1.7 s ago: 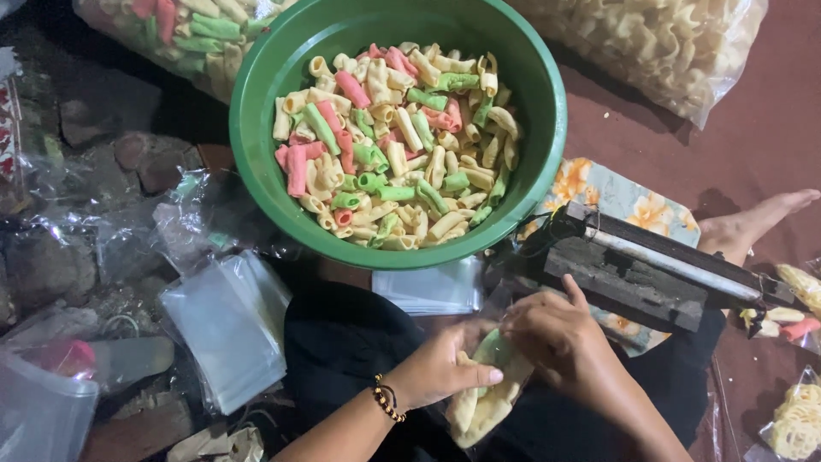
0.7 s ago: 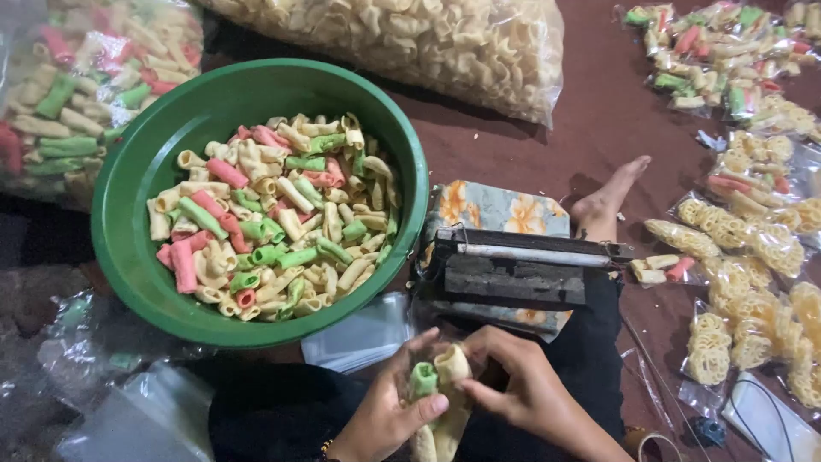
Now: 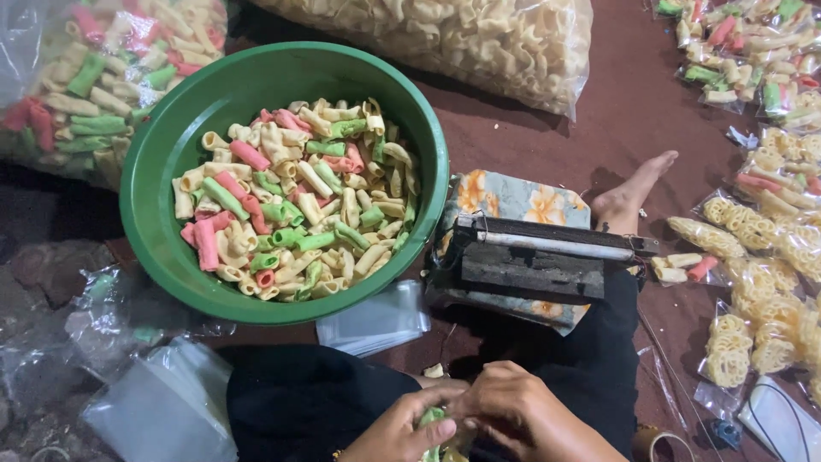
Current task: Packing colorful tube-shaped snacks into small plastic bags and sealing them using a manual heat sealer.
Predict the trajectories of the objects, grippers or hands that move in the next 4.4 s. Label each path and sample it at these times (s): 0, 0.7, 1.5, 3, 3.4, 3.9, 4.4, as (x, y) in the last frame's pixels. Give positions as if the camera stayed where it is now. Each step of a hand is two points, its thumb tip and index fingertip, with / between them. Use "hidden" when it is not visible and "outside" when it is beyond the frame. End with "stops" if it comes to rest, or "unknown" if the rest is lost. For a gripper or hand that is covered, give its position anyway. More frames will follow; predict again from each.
small clear plastic bag of tube snacks: (443, 430) (456, 382) (496, 359) (518, 350) (481, 362) (484, 378) hidden
left hand: (453, 423)/(474, 400) (428, 366)/(431, 355) (464, 362)/(472, 349) (513, 325)/(517, 320) (434, 347)/(433, 310) (492, 396)/(477, 315) (425, 357)/(412, 327)
right hand: (479, 435)/(461, 420) (517, 360)/(503, 359) (545, 392)/(536, 373) (530, 322)/(526, 314) (510, 413)/(500, 346) (509, 422)/(492, 358) (630, 324)/(618, 303)

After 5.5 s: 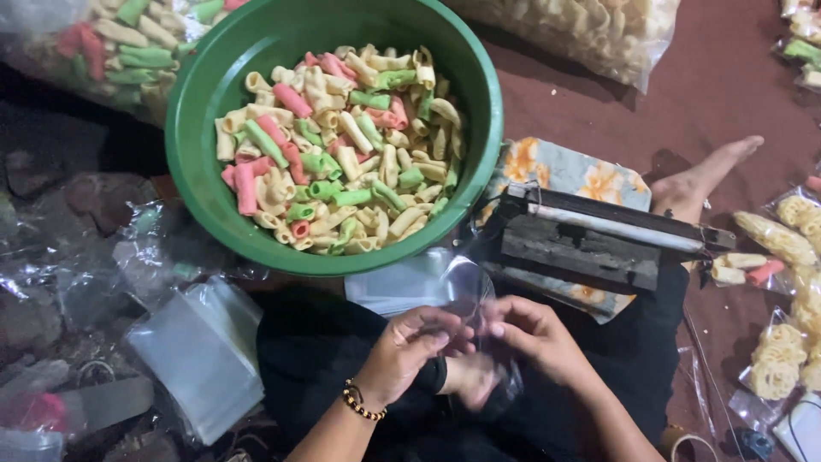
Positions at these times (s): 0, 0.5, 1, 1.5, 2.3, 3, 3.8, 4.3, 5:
small clear plastic bag: (481, 327) (430, 325) (312, 358) (264, 346) (334, 301) (348, 306) (426, 390) (402, 368) (353, 389)
handful of green and cream tube snacks: hidden hidden hidden hidden (361, 247) (502, 200) (420, 353) (402, 359) (348, 405)
left hand: (442, 338)/(454, 322) (397, 332)/(410, 306) (271, 349)/(265, 334) (242, 333)/(233, 303) (330, 346)/(316, 273) (297, 324)/(307, 298) (414, 377)/(412, 351) (398, 376)/(404, 332) (331, 447)/(372, 397)
right hand: (495, 335)/(486, 316) (464, 339)/(455, 329) (378, 193)/(373, 175) (381, 179)/(377, 173) (350, 271)/(355, 275) (509, 199)/(527, 147) (414, 374)/(397, 310) (397, 381)/(370, 355) (372, 238)/(362, 228)

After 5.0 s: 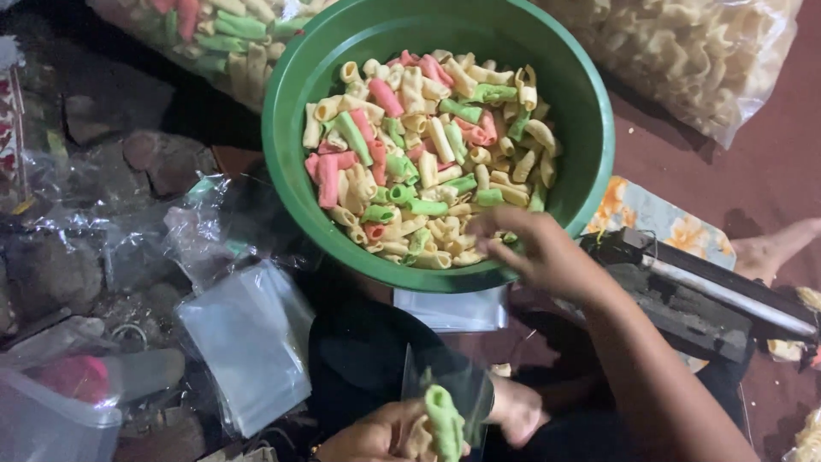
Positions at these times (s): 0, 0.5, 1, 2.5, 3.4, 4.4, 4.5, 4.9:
small clear plastic bag: (444, 408) (420, 323) (445, 340) (396, 330) (435, 322) (491, 360) (503, 361) (562, 388)
handful of green and cream tube snacks: (439, 424) (415, 332) hidden (408, 337) (428, 325) (506, 368) (517, 369) hidden
cream tube snacks: hidden (463, 216) (457, 334) (399, 345) hidden hidden hidden hidden
wide cream tube snack: hidden hidden hidden hidden (478, 268) (481, 345) (493, 350) (549, 370)
left hand: outside/(460, 420) (421, 374)/(424, 321) (452, 381)/(452, 328) (402, 356)/(404, 300) (432, 356)/(414, 283) (495, 377)/(489, 311) (506, 383)/(504, 314) (553, 364)/(558, 345)
right hand: (485, 258)/(471, 245) (465, 216)/(464, 201) (473, 317)/(448, 300) (501, 207)/(492, 182) (525, 260)/(484, 247) (552, 318)/(538, 303) (556, 326)/(552, 327) (617, 364)/(608, 366)

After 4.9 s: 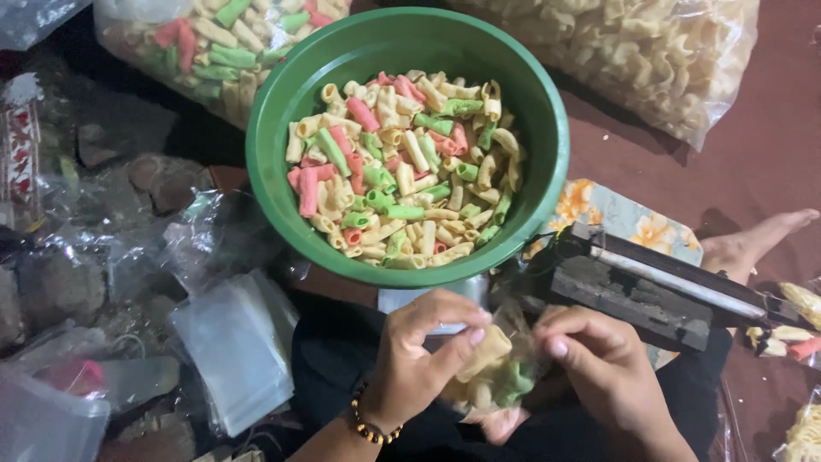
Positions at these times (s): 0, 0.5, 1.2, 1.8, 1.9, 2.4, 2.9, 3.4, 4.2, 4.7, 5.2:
small clear plastic bag: (496, 366) (546, 389) (615, 332) (601, 328) (601, 328) (622, 373) (566, 375) (566, 391) hidden hidden hidden
small clear plastic bag: hidden hidden hidden hidden hidden hidden hidden hidden hidden (547, 347) (514, 398)
wide cream tube snack: (485, 350) (535, 378) (609, 319) (594, 309) (594, 310) hidden hidden hidden hidden hidden hidden
left hand: (479, 340)/(484, 322) (509, 341)/(515, 328) (601, 293)/(599, 296) (586, 263)/(585, 268) (586, 264)/(586, 268) (620, 341)/(623, 338) (610, 379)/(593, 296) (592, 406)/(594, 355) (469, 319)/(466, 313) (516, 373)/(530, 334) (500, 381)/(510, 367)
right hand: (554, 345)/(546, 348) (623, 387)/(615, 367) (677, 312)/(675, 309) (666, 291)/(661, 295) (667, 291)/(663, 295) (638, 345)/(638, 337) (552, 422)/(566, 368) (587, 420)/(576, 384) (729, 374)/(717, 346) (551, 399)/(551, 399) (536, 420)/(523, 398)

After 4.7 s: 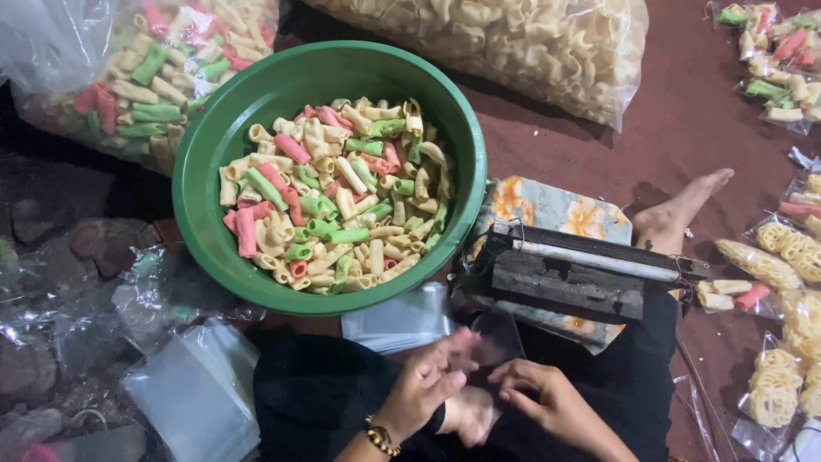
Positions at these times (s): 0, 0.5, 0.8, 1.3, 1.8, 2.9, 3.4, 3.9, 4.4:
small clear plastic bag: (488, 349) (461, 407) (457, 395) (447, 366) (342, 388) (336, 392) (327, 392) (360, 356) (379, 363)
handful of green and cream tube snacks: hidden hidden hidden hidden hidden hidden hidden (362, 245) (381, 342)
left hand: (461, 381)/(470, 339) (442, 394)/(450, 377) (445, 418)/(453, 379) (428, 398)/(429, 379) (282, 383)/(292, 356) (323, 407)/(325, 396) (320, 401)/(321, 391) (352, 371)/(365, 354) (387, 379)/(394, 340)
right hand: (506, 398)/(505, 398) (486, 424)/(473, 404) (497, 365)/(480, 367) (530, 327)/(511, 327) (443, 243)/(442, 215) (401, 221)/(402, 209) (398, 227)/(396, 215) (360, 243)/(362, 212) (386, 377)/(371, 351)

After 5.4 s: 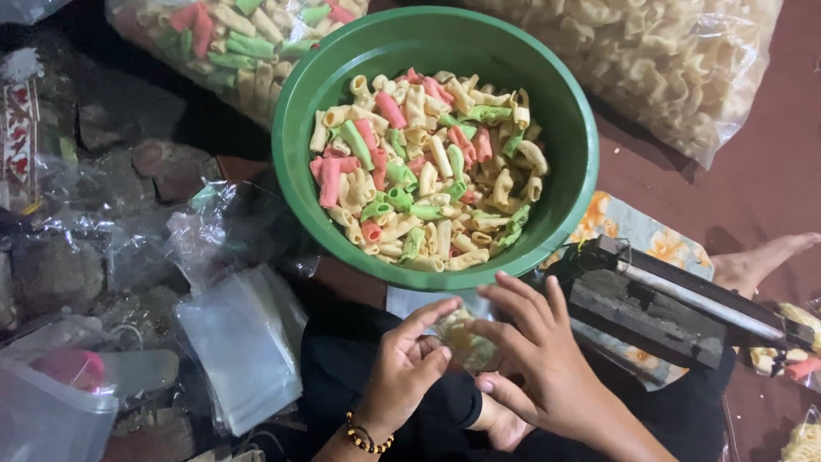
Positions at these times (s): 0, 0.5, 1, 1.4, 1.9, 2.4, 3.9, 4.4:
small clear plastic bag: (463, 336) (391, 333) (382, 300) (428, 297) (427, 355) (374, 339) (408, 335) (505, 365)
handful of green and cream tube snacks: (463, 339) (390, 327) (384, 301) (406, 330) (434, 367) (391, 357) (417, 337) (505, 381)
cream tube snacks: hidden (407, 230) (411, 231) (433, 268) (404, 348) (360, 350) (388, 331) hidden
cream tube snack: hidden hidden hidden hidden hidden hidden (452, 212) (511, 338)
left hand: (449, 357)/(457, 304) (360, 343)/(361, 309) (362, 319)/(362, 274) (414, 309)/(428, 259) (428, 381)/(437, 327) (369, 373)/(385, 324) (401, 357)/(404, 297) (492, 394)/(496, 333)
right hand: (475, 377)/(470, 331) (426, 232)/(414, 219) (443, 237)/(424, 221) (445, 347)/(431, 317) (485, 197)/(480, 197) (470, 216)/(477, 205) (479, 216)/(463, 206) (551, 343)/(537, 328)

